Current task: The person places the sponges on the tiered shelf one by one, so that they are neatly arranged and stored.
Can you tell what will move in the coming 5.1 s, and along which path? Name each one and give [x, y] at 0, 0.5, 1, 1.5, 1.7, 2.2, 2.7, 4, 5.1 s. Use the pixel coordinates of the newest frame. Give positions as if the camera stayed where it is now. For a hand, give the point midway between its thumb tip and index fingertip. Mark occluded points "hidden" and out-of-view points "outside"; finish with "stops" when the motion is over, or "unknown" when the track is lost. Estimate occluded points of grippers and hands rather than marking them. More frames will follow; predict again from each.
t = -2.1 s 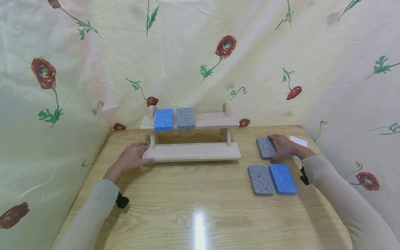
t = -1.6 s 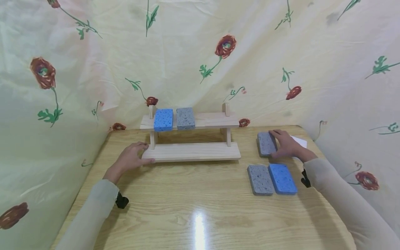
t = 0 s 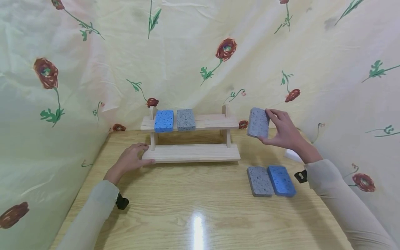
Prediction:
gray speckled sponge: [259, 123] [248, 122] [241, 124] [233, 125] [230, 124] [225, 123] [220, 122] [213, 120] [210, 117]
right hand: [270, 124] [259, 124] [251, 126] [243, 126] [240, 126] [235, 124] [229, 123] [222, 120] [219, 117]

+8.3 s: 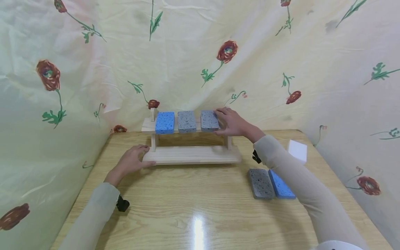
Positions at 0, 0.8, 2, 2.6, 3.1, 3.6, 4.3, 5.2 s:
gray speckled sponge: [261, 183] [261, 183] [261, 183] [261, 183] [261, 183] [261, 183] [258, 180] [257, 175]
right hand: [221, 122] [234, 130] [255, 155] [262, 172] [266, 180] [269, 182] [266, 179] [266, 174]

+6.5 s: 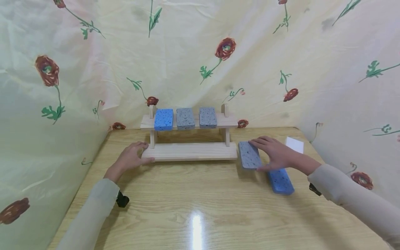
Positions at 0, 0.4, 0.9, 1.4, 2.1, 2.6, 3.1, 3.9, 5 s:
gray speckled sponge: [250, 156] [242, 153] [232, 150] [223, 151] [210, 151] [200, 153] [190, 153] [180, 153] [169, 153]
right hand: [259, 155] [251, 153] [242, 150] [233, 150] [219, 151] [209, 152] [199, 153] [189, 152] [178, 153]

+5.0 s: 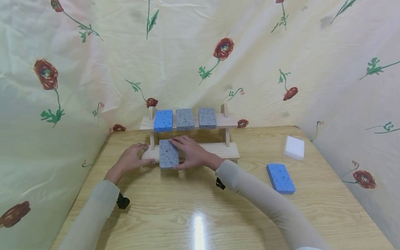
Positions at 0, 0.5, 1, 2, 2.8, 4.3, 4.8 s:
right hand: [178, 154] [175, 154] [173, 153] [174, 152] [173, 152] [180, 155] [197, 159]

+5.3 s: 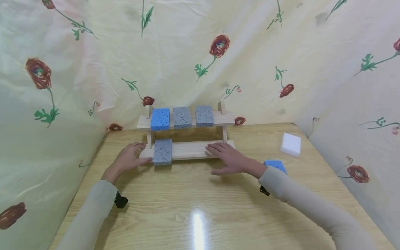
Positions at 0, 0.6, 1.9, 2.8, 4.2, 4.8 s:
blue speckled sponge: [276, 166] [276, 166] [274, 175] [276, 174] [258, 155] [249, 149]
right hand: [215, 159] [237, 162] [275, 174] [284, 175] [267, 155] [258, 149]

